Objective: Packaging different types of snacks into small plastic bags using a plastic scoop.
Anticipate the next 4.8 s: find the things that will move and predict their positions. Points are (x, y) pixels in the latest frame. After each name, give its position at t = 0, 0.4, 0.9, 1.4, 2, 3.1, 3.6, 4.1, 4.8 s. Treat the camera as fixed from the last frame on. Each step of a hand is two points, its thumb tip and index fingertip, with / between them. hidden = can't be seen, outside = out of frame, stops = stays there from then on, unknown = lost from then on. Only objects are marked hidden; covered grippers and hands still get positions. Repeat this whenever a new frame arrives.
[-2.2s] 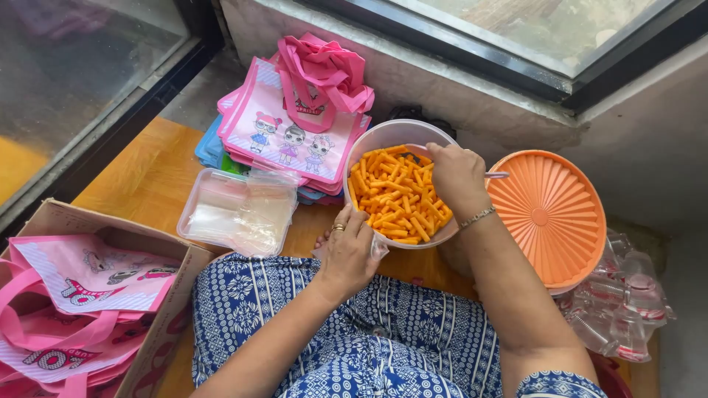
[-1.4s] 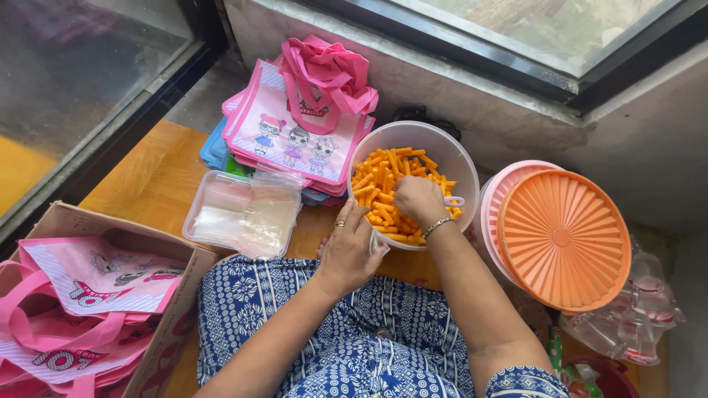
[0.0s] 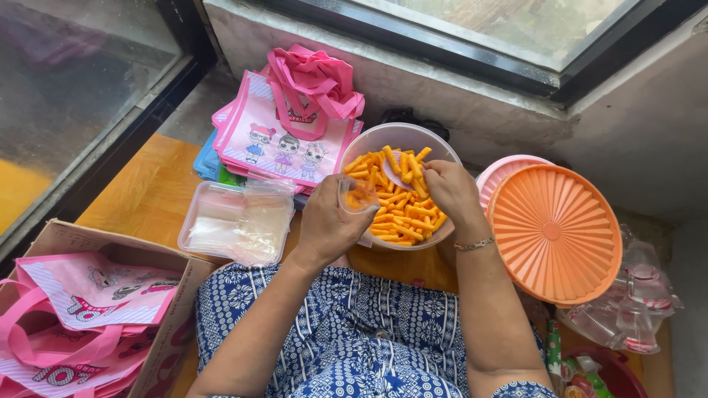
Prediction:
pink plastic scoop: (415, 174) (443, 159) (443, 158) (445, 162) (416, 183) (470, 181) (460, 185) (438, 212) (471, 182)
small clear plastic bag: (357, 203) (403, 182) (400, 178) (402, 172) (401, 196) (420, 187) (418, 194) (417, 212) (417, 181)
left hand: (376, 210)/(353, 187) (421, 193)/(397, 177) (421, 186)/(394, 164) (419, 177)/(399, 146) (415, 193)/(414, 163) (415, 206)/(401, 211) (415, 217)/(429, 196) (396, 198)/(376, 160) (398, 197)/(395, 180)
right hand: (427, 171)/(419, 171) (450, 149)/(443, 149) (436, 153)/(438, 153) (448, 161)/(448, 151) (405, 199)/(405, 182) (472, 182)/(454, 172) (461, 187)/(448, 174) (446, 220)/(433, 211) (453, 177)/(451, 184)

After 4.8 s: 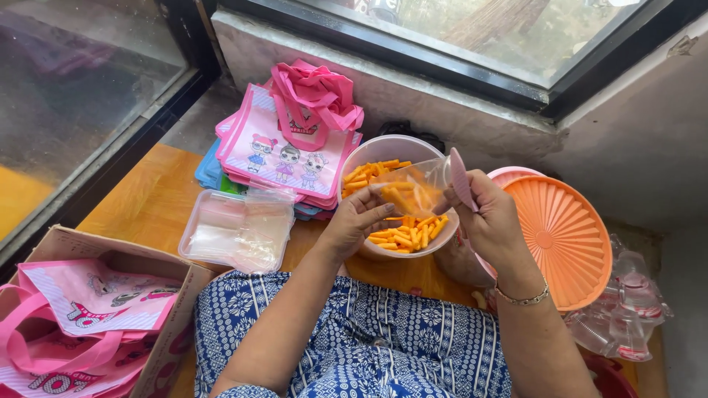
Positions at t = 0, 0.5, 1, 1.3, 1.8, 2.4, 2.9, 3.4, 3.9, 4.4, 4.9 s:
pink plastic scoop: (466, 192) (466, 200) (418, 221) (426, 225) (422, 180) (405, 177) (412, 172) (412, 185) (416, 198) (414, 206) (411, 201)
small clear plastic bag: (414, 191) (411, 193) (407, 223) (408, 208) (355, 220) (368, 237) (368, 236) (370, 236) (369, 236) (375, 238) (375, 239)
left hand: (395, 207)/(393, 191) (398, 210)/(390, 174) (389, 213)/(351, 165) (415, 256)/(393, 180) (370, 238)/(356, 208) (372, 254)/(362, 234) (374, 253)/(363, 235) stops
right hand: (449, 188)/(447, 194) (448, 192)/(447, 196) (427, 228)/(428, 221) (433, 229)/(429, 216) (415, 176)/(426, 178) (411, 179)/(401, 174) (416, 178)/(410, 179) (404, 190)/(403, 195) (398, 200)/(404, 208) (393, 205)/(396, 209) (395, 202)/(391, 206)

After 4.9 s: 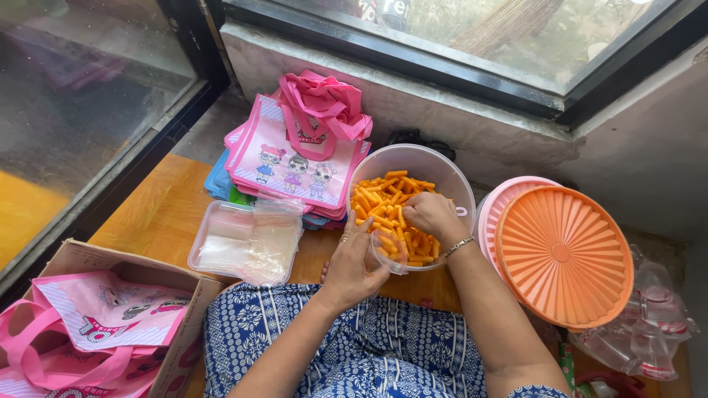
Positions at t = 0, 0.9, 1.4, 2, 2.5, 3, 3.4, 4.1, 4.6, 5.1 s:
pink plastic scoop: (423, 210) (420, 197) (462, 178) (470, 193) (424, 199) (475, 179) (481, 187) (480, 194) (475, 196) (457, 208)
small clear plastic bag: (387, 251) (370, 225) (414, 198) (407, 196) (403, 210) (428, 198) (428, 201) (422, 192) (416, 198) (409, 207)
left hand: (388, 268)/(379, 247) (388, 234)/(369, 215) (430, 211)/(406, 195) (421, 207)/(400, 190) (432, 209)/(405, 186) (415, 221)/(411, 201) (416, 223)/(412, 201) (396, 193)/(411, 189) (397, 201)/(407, 184) (377, 183)/(409, 190)
right hand: (407, 211)/(402, 215) (428, 194)/(422, 198) (477, 176)/(468, 178) (454, 182)/(454, 169) (415, 210)/(417, 196) (469, 188)/(470, 180) (476, 189)/(473, 184) (470, 190)/(467, 183) (462, 191)/(462, 187) (440, 200)/(440, 198)

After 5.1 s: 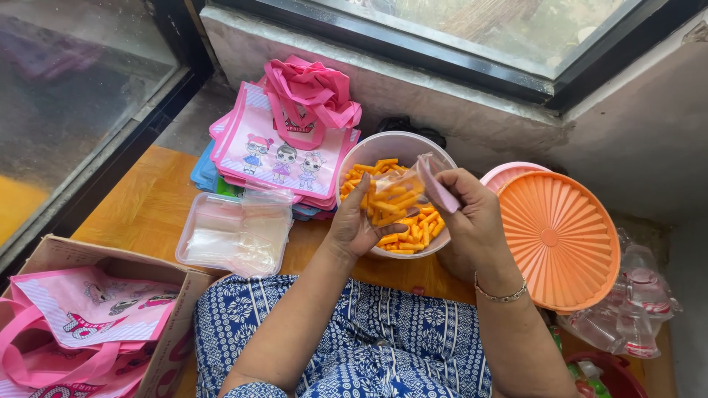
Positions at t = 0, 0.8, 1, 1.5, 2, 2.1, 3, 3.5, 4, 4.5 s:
pink plastic scoop: (445, 195) (427, 213) (429, 218) (436, 184) (428, 179) (426, 181) (408, 203) (405, 205) (406, 196) (449, 159)
small clear plastic bag: (397, 196) (409, 200) (393, 207) (362, 208) (357, 215) (356, 217) (355, 215) (355, 214) (345, 202) (380, 182)
left hand: (365, 172)/(397, 178) (429, 242)/(398, 171) (418, 228)/(394, 194) (387, 225)/(366, 194) (384, 230)/(364, 207) (384, 230)/(363, 207) (381, 224)/(360, 206) (383, 222)/(361, 206) (371, 214)/(350, 195) (401, 193)/(378, 179)
right hand: (427, 188)/(427, 186) (431, 215)/(413, 204) (416, 217)/(417, 205) (441, 190)/(441, 179) (420, 177)/(418, 170) (420, 178)/(417, 172) (393, 203)/(387, 205) (386, 203)/(381, 199) (398, 189)/(395, 183) (453, 159)/(444, 148)

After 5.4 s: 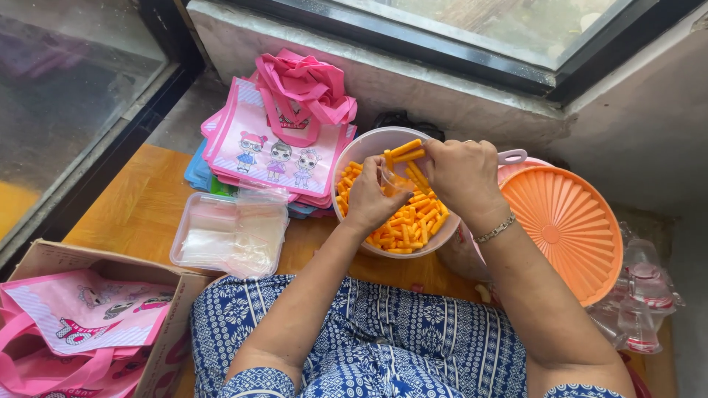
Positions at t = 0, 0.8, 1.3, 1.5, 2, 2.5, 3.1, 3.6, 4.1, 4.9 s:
pink plastic scoop: (454, 161) (432, 167) (434, 186) (421, 194) (424, 185) (425, 202) (431, 202) (423, 203) (416, 208) (403, 206)
small clear plastic bag: (394, 184) (393, 180) (384, 180) (379, 182) (374, 184) (377, 186) (374, 186) (371, 185) (366, 182) (326, 174)
left hand: (412, 195)/(386, 165) (407, 189)/(383, 164) (400, 188)/(373, 163) (398, 192)/(369, 168) (393, 190)/(360, 171) (396, 191)/(363, 173) (394, 191)/(362, 172) (391, 187)/(357, 171) (387, 187)/(353, 171) (355, 172)/(305, 158)
right hand: (428, 155)/(427, 150) (427, 163)/(423, 154) (424, 182)/(423, 177) (400, 192)/(403, 193) (414, 183)/(412, 186) (409, 199)/(411, 207) (412, 201)/(410, 203) (404, 200)/(405, 203) (399, 199)/(403, 203) (399, 196)/(394, 193)

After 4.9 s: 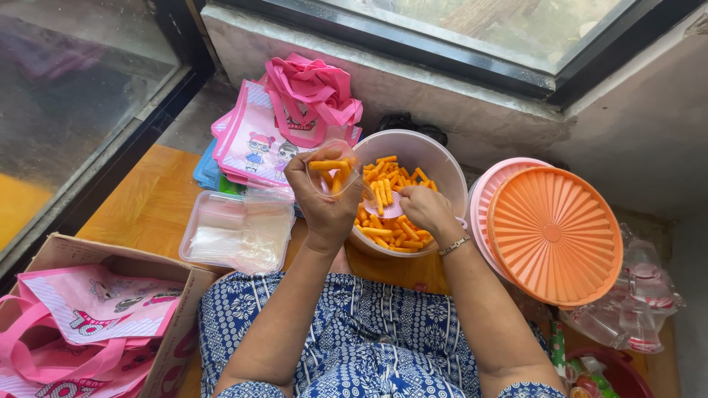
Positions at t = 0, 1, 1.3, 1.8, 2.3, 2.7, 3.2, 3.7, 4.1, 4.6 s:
pink plastic scoop: (405, 207) (411, 208) (406, 205) (401, 207) (400, 210) (408, 197) (445, 168) (457, 160) (443, 160) (432, 162)
small clear plastic bag: (332, 172) (334, 182) (332, 182) (332, 183) (335, 180) (341, 179) (374, 174) (407, 180) (400, 182) (399, 183)
left hand: (360, 170)/(312, 157) (358, 179)/(321, 165) (357, 180)/(319, 165) (355, 182)/(317, 167) (360, 178)/(324, 161) (365, 181)/(329, 161) (390, 184)/(361, 160) (424, 189)/(402, 162) (417, 195)/(392, 158) (414, 191)/(394, 160)
right hand: (401, 197)/(396, 195) (392, 204)/(391, 206) (391, 200)/(383, 197) (381, 206)/(375, 205) (358, 221)/(380, 214) (373, 186)/(397, 201) (430, 157)/(451, 180) (421, 162)/(453, 163) (408, 177)/(437, 155) (407, 175)/(431, 159)

